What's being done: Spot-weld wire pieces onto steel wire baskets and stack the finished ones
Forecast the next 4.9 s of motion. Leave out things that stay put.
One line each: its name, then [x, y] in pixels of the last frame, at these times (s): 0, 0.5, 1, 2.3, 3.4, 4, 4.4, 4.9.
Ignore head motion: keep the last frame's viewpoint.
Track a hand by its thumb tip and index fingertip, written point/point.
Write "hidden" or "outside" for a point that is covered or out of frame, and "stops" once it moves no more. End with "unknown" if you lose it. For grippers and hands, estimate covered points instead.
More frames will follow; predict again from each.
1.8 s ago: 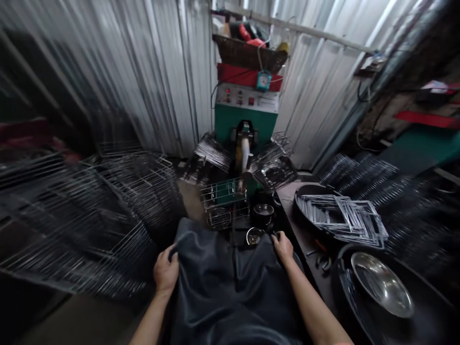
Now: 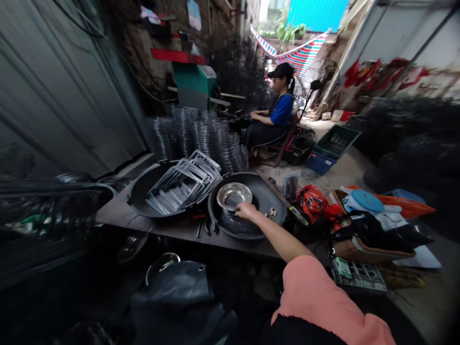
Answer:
short thin wire pieces: hidden hidden [141, 282] outside outside outside [80, 286] [137, 272]

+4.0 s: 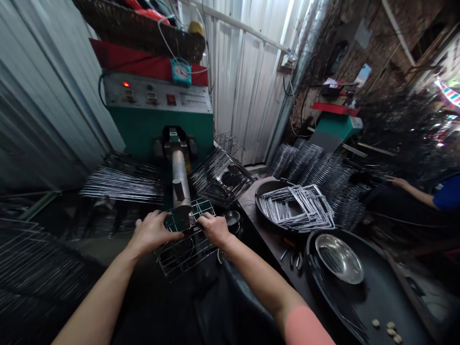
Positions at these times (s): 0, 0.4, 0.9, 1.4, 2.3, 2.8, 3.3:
steel wire basket: [187, 238] [186, 239] [177, 248] [164, 280] [152, 276] [161, 276] [165, 272]
short thin wire pieces: [196, 222] [228, 235] [246, 254] [216, 268] [188, 262] [190, 251] [188, 238]
left hand: [178, 232]/[170, 218] [171, 231]/[156, 212] [161, 256]/[140, 234] [185, 276]/[183, 243] [173, 270]/[174, 239] [175, 261]/[176, 233] [178, 246]/[175, 223]
right hand: [197, 224]/[196, 225] [225, 234]/[225, 234] [245, 251]/[244, 249] [216, 279]/[210, 269] [185, 271]/[181, 267] [186, 260]/[182, 258] [186, 244]/[182, 241]

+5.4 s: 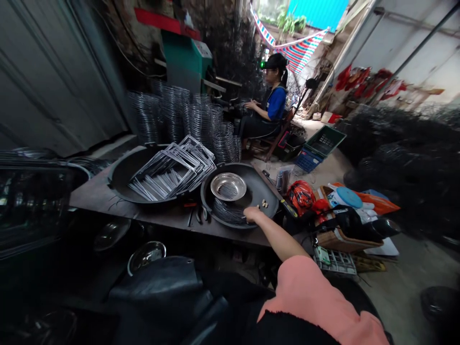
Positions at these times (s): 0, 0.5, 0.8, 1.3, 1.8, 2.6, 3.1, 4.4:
short thin wire pieces: hidden [239, 214] [225, 203] [113, 301] outside outside outside outside
right hand: [246, 223]/[246, 219] [242, 221]/[242, 218] [226, 208]/[224, 207] [131, 306]/[113, 313] outside outside outside outside

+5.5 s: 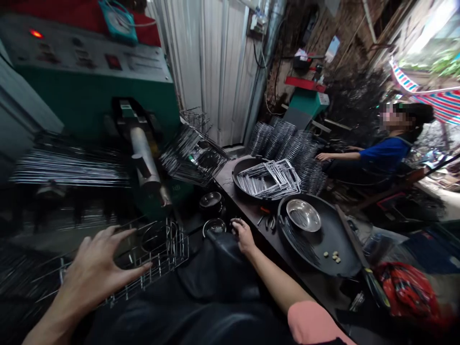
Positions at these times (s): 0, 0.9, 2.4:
steel wire basket: [140, 261] [133, 254] [131, 255]
short thin wire pieces: [234, 226] [174, 236] [169, 227]
left hand: [144, 255]/[131, 230] [160, 242]/[153, 219] [155, 233]/[150, 213]
right hand: [230, 224]/[230, 223] [173, 243]/[165, 240] [177, 233]/[166, 233]

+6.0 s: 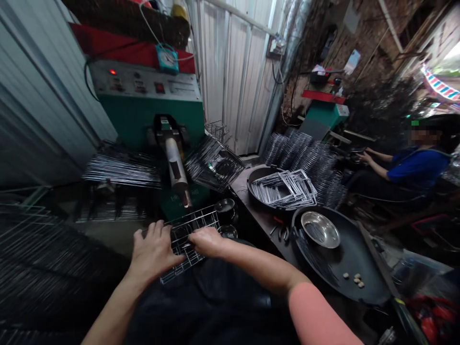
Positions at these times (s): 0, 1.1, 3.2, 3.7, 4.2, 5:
steel wire basket: [188, 242] [192, 227] hidden [176, 245] [166, 252] [158, 255]
short thin wire pieces: [189, 241] [190, 224] hidden hidden hidden [195, 240]
left hand: [180, 251]/[170, 228] [181, 229]/[175, 211] unknown
right hand: [193, 244]/[192, 246] [192, 228]/[189, 227] unknown

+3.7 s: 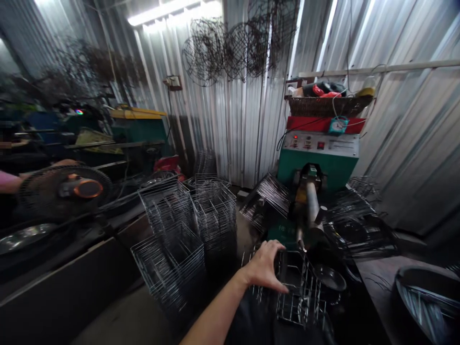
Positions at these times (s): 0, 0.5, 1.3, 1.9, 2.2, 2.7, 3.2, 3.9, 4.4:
steel wire basket: [287, 286] [278, 284] [270, 279] [270, 270] [271, 270] [273, 272] [277, 284] [270, 269] [271, 262]
short thin wire pieces: hidden hidden [304, 299] [297, 287] [297, 279] [298, 275] [299, 274] [297, 275] [299, 268]
left hand: [289, 297]/[285, 249] [289, 300]/[291, 258] [289, 289]/[293, 263] [287, 280]/[292, 257] [289, 274]/[291, 252] [291, 274]/[293, 254] [292, 274]/[295, 253] [287, 270]/[293, 253] [289, 266]/[293, 249]

